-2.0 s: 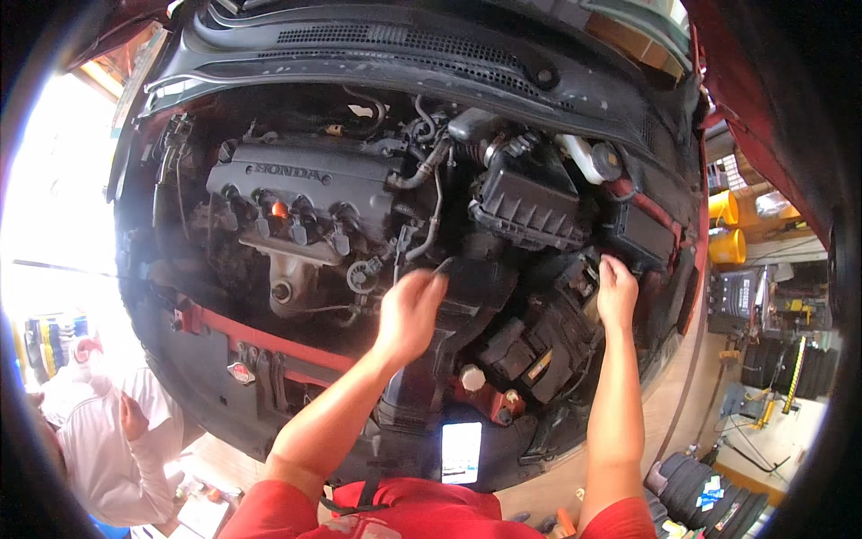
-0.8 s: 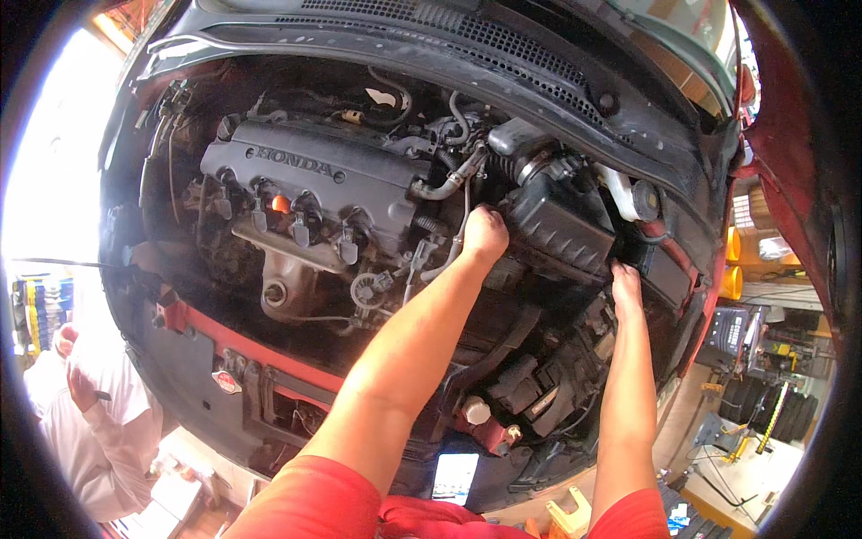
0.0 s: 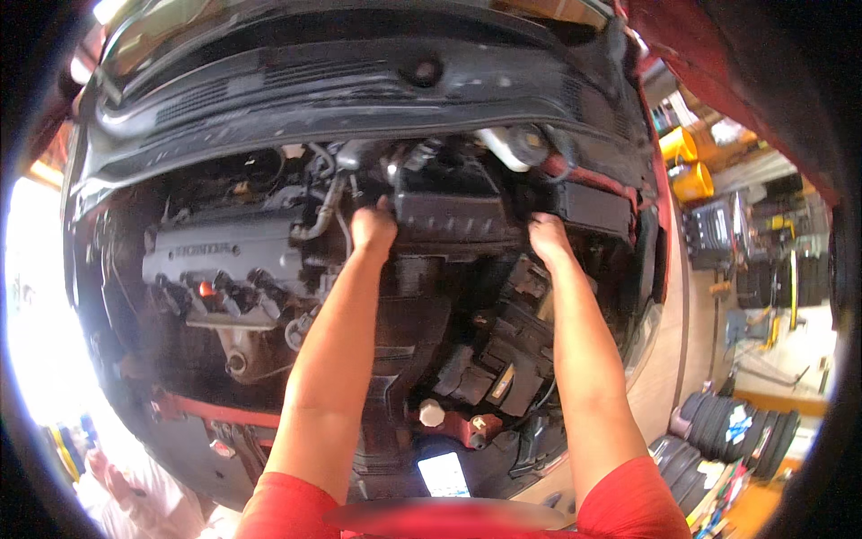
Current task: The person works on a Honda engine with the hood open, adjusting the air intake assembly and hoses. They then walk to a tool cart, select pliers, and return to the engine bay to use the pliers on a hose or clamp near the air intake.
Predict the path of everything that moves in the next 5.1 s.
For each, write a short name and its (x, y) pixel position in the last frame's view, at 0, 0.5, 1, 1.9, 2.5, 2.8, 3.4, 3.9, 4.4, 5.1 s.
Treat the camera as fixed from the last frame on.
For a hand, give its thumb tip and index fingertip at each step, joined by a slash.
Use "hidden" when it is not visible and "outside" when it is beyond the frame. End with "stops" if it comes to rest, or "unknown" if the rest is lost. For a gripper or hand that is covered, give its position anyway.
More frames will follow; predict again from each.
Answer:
black plastic air filter box: (453, 205) (434, 208) (446, 210) (451, 198) (455, 188) (455, 180) (460, 175) (450, 181) (446, 181) (460, 173)
left hand: (396, 204)/(381, 220) (349, 249)/(347, 222) (392, 215)/(378, 212) (429, 210)/(403, 185) (442, 210)/(399, 191) (444, 208)/(407, 184) (440, 202)/(408, 179) (439, 209)/(410, 182) (431, 209)/(402, 180) (439, 214)/(411, 174)
right hand: (530, 219)/(528, 216) (514, 218)/(513, 219) (484, 237)/(507, 202) (511, 186)/(518, 182) (531, 167)/(540, 159) (531, 155)/(538, 146) (547, 152)/(546, 146) (538, 162)/(544, 153) (530, 162)/(535, 152) (544, 142)/(548, 135)

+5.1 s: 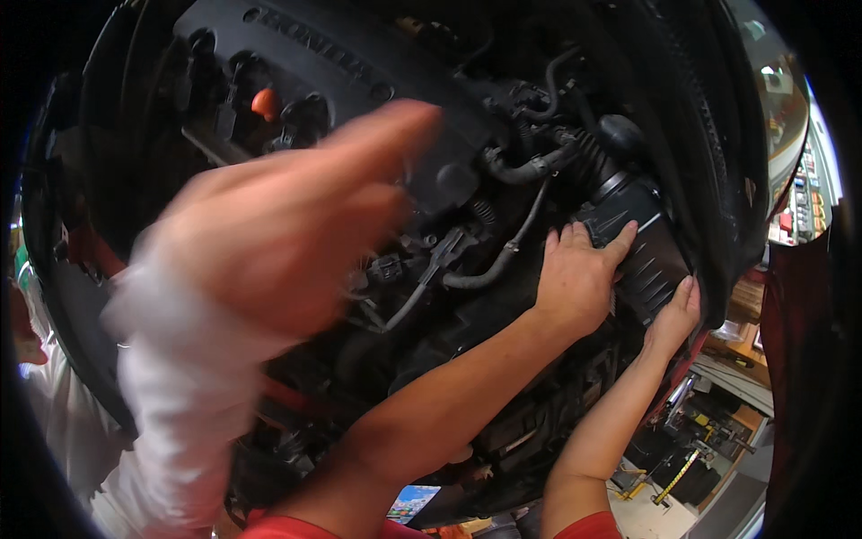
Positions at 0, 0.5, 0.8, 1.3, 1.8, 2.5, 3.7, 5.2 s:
black plastic air filter box: (646, 252) (649, 246) (646, 249) (633, 246) (629, 250) (622, 254) (610, 255) (618, 255)
left hand: (610, 270)/(627, 218) (613, 269)/(629, 218) (629, 265)/(606, 211) (598, 242)/(569, 206) (554, 221)/(549, 230) (545, 239)/(541, 233) (572, 276)/(549, 216) (578, 271)/(565, 223)
right hand: (690, 277)/(686, 269) (694, 280)/(688, 269) (684, 291)/(683, 279) (671, 291)/(675, 280) (684, 269)/(685, 262) (672, 278)/(671, 266) (627, 299)/(636, 285) (644, 296)/(658, 261)

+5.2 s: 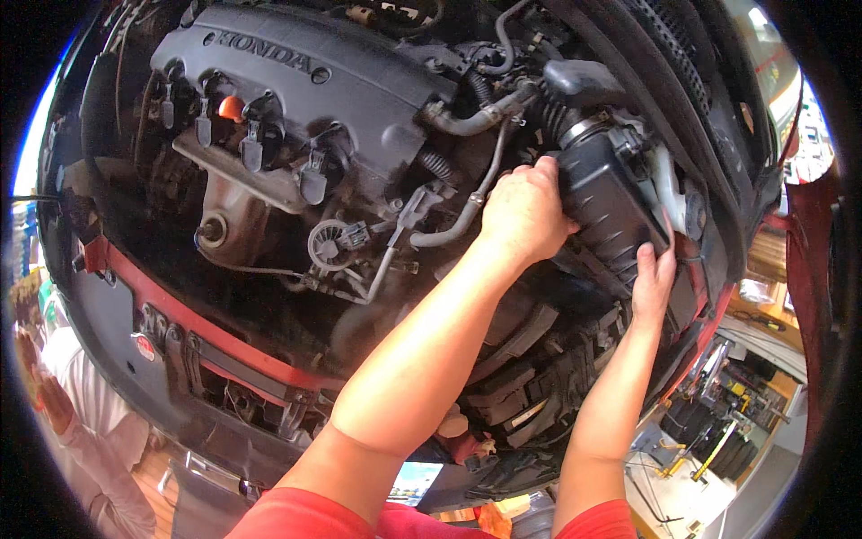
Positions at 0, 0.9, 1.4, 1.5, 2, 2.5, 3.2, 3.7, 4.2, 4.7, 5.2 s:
black plastic air filter box: (610, 202) (593, 202) (593, 194) (587, 194) (605, 187) (586, 195) (599, 199) (607, 196) (618, 201) (634, 191) (633, 197)
left hand: (567, 223)/(546, 175) (518, 208)/(527, 165) (525, 194)/(515, 150) (521, 197)/(510, 148) (549, 212)/(535, 154) (532, 207)/(526, 171) (559, 220)/(527, 195) (567, 231)/(538, 203) (560, 217)/(545, 200) (587, 206)/(568, 192) (582, 203)/(565, 185)
right hand: (645, 244)/(660, 207) (602, 225)/(649, 226) (602, 221)/(646, 219) (600, 223)/(641, 222) (624, 204)/(658, 207) (617, 207)/(648, 211) (643, 219)/(662, 223) (657, 230)/(667, 228) (672, 236)/(675, 229) (689, 240)/(678, 240) (684, 242)/(679, 244)

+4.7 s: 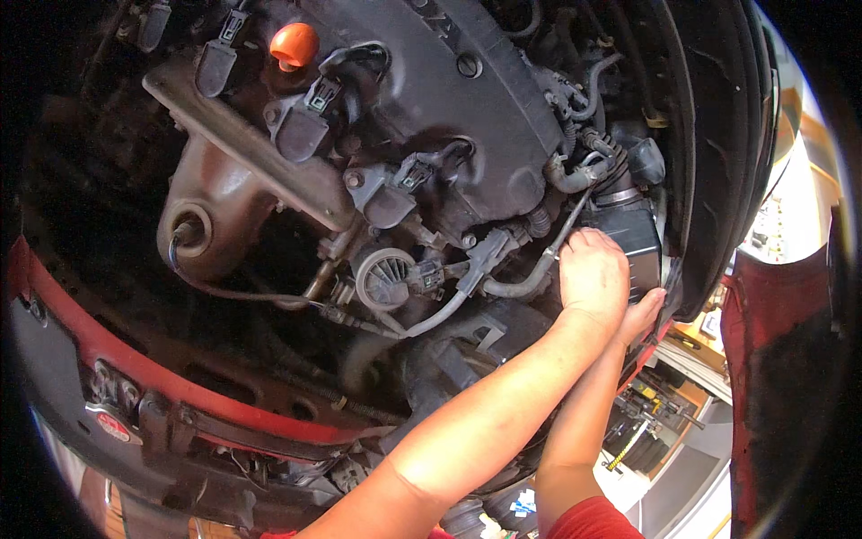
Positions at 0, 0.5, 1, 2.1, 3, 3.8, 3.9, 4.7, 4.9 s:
black plastic air filter box: (633, 245) (632, 251) (618, 250) (614, 251) (614, 254) (615, 257) (615, 257) (611, 252) (610, 248)
left hand: (605, 258)/(589, 240) (604, 256)/(589, 234) (588, 268)/(579, 226) (574, 262)/(572, 220) (585, 143)/(568, 145) (554, 154)/(547, 151) (552, 153)/(545, 150) (561, 152)/(554, 129) (564, 173)/(572, 143)
right hand: (661, 290)/(648, 284) (658, 291)/(648, 288) (647, 286)/(650, 279) (633, 276)/(642, 276) (631, 267)/(642, 272) stops

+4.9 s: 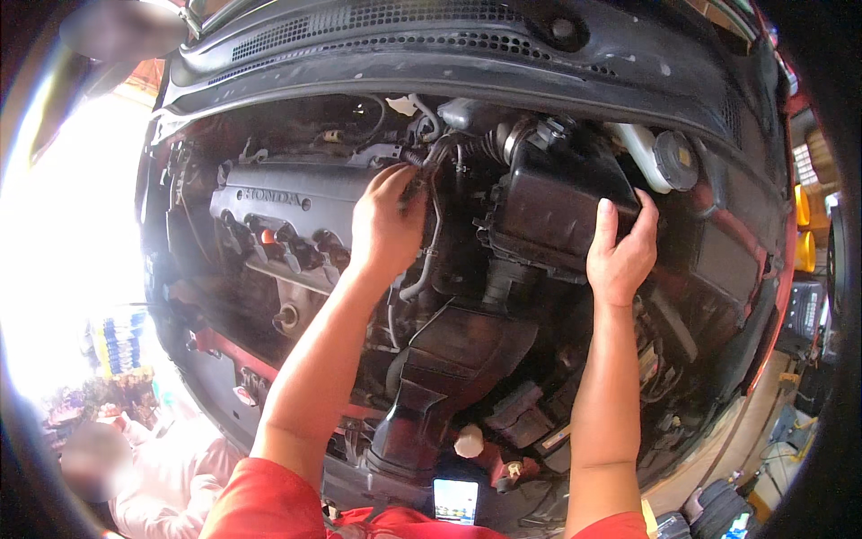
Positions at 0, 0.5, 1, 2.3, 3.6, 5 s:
black plastic air filter box: (563, 198) (562, 203) (581, 197) (607, 207) (582, 204) (562, 223)
left hand: (416, 192)/(409, 169) (338, 308)/(331, 285) (434, 313)/(424, 288) (423, 309)/(425, 294) (425, 301)/(424, 288) (399, 534)/(404, 530)
right hand: (602, 199)/(639, 189) (619, 201)/(648, 191) (662, 201)/(681, 194) (691, 218)/(705, 208) (659, 207)/(677, 199) (556, 538)/(571, 535)

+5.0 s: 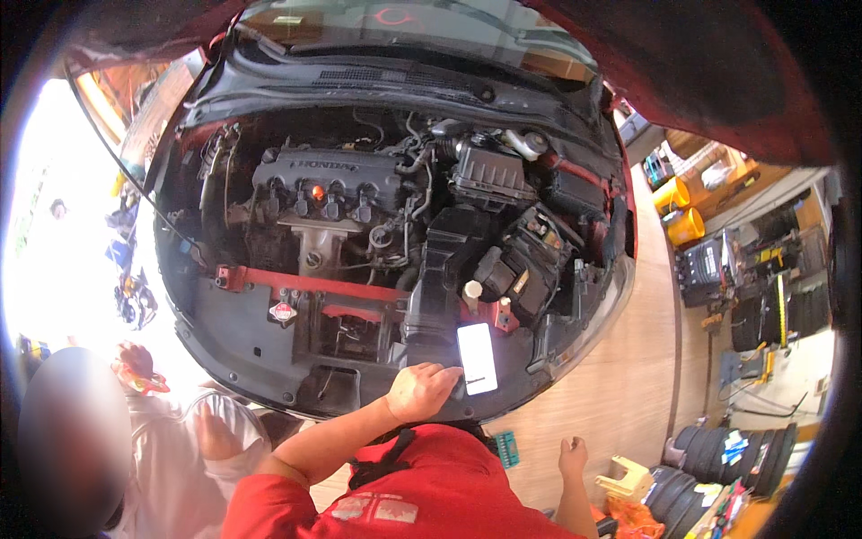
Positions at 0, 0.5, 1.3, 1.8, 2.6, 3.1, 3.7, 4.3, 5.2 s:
smartphone with lit screen: (477, 358) (477, 358) (477, 358) (452, 347) (512, 456) outside outside outside outside
left hand: (452, 384)/(456, 373) (494, 431)/(495, 423) (573, 412)/(575, 405) (465, 357)/(425, 357) (525, 443)/(498, 471) (533, 528)/outside outside outside outside
right hand: (562, 442)/(573, 438) (563, 445)/(561, 448) (561, 503)/(558, 507) (648, 416)/(644, 420) (606, 326)/(601, 323) (597, 327)/(596, 325) (590, 360)/(588, 356) (599, 376)/(601, 370) (603, 452)/(600, 442)

